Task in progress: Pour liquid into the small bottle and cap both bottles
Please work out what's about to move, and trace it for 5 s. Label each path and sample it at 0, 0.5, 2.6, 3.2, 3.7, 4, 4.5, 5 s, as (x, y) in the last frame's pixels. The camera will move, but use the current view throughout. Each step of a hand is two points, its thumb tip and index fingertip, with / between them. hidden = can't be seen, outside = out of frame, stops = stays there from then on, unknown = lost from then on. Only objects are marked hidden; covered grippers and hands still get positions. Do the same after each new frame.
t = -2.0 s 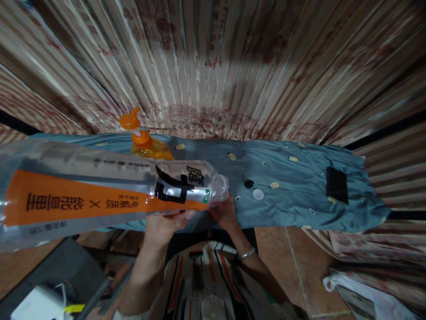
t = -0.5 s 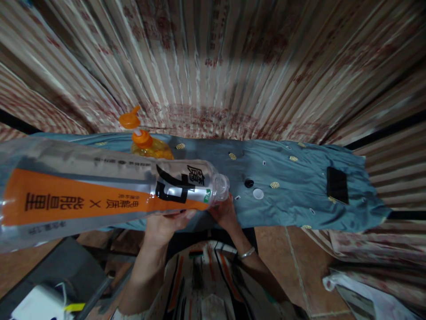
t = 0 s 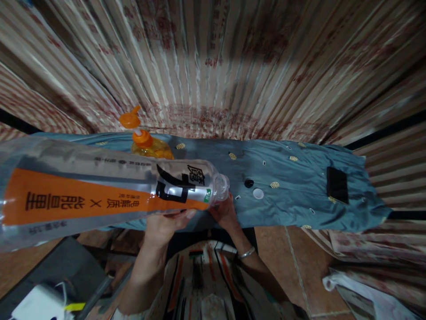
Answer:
left hand: (194, 206)/(181, 203) (190, 206)/(183, 208) (193, 206)/(180, 199) (193, 206)/(183, 194) (190, 208)/(185, 207) stops

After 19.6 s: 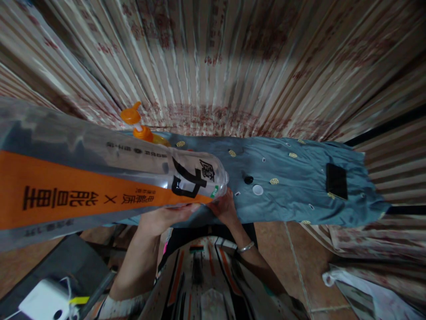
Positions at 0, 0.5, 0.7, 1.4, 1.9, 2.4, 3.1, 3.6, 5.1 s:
large clear bottle with orange label: (112, 177) (112, 177) (112, 177) (111, 176) (111, 177) (110, 176) (105, 177) (103, 175) (108, 173)
left hand: (197, 205)/(180, 204) (197, 207)/(178, 205) (197, 206)/(177, 207) (198, 208)/(181, 207) (197, 206)/(183, 208) (200, 206)/(184, 208) (191, 203)/(185, 203) (188, 200)/(179, 202) (190, 205)/(181, 204)

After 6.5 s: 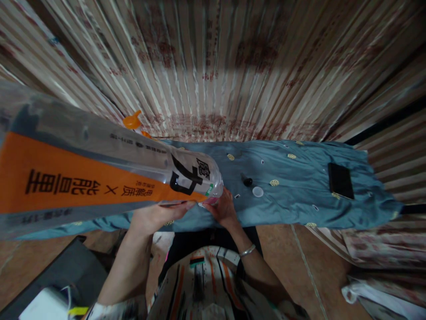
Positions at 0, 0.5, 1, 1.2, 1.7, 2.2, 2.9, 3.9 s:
large clear bottle with orange label: hidden hidden (113, 170) (113, 170) (109, 170) (104, 185) (162, 201) (150, 196)
right hand: (203, 203)/(212, 186) (203, 204)/(213, 185) (202, 203)/(212, 186) (202, 204)/(212, 187) (203, 203)/(212, 186) (203, 202)/(212, 187) (204, 204)/(211, 195) (203, 204)/(209, 193)

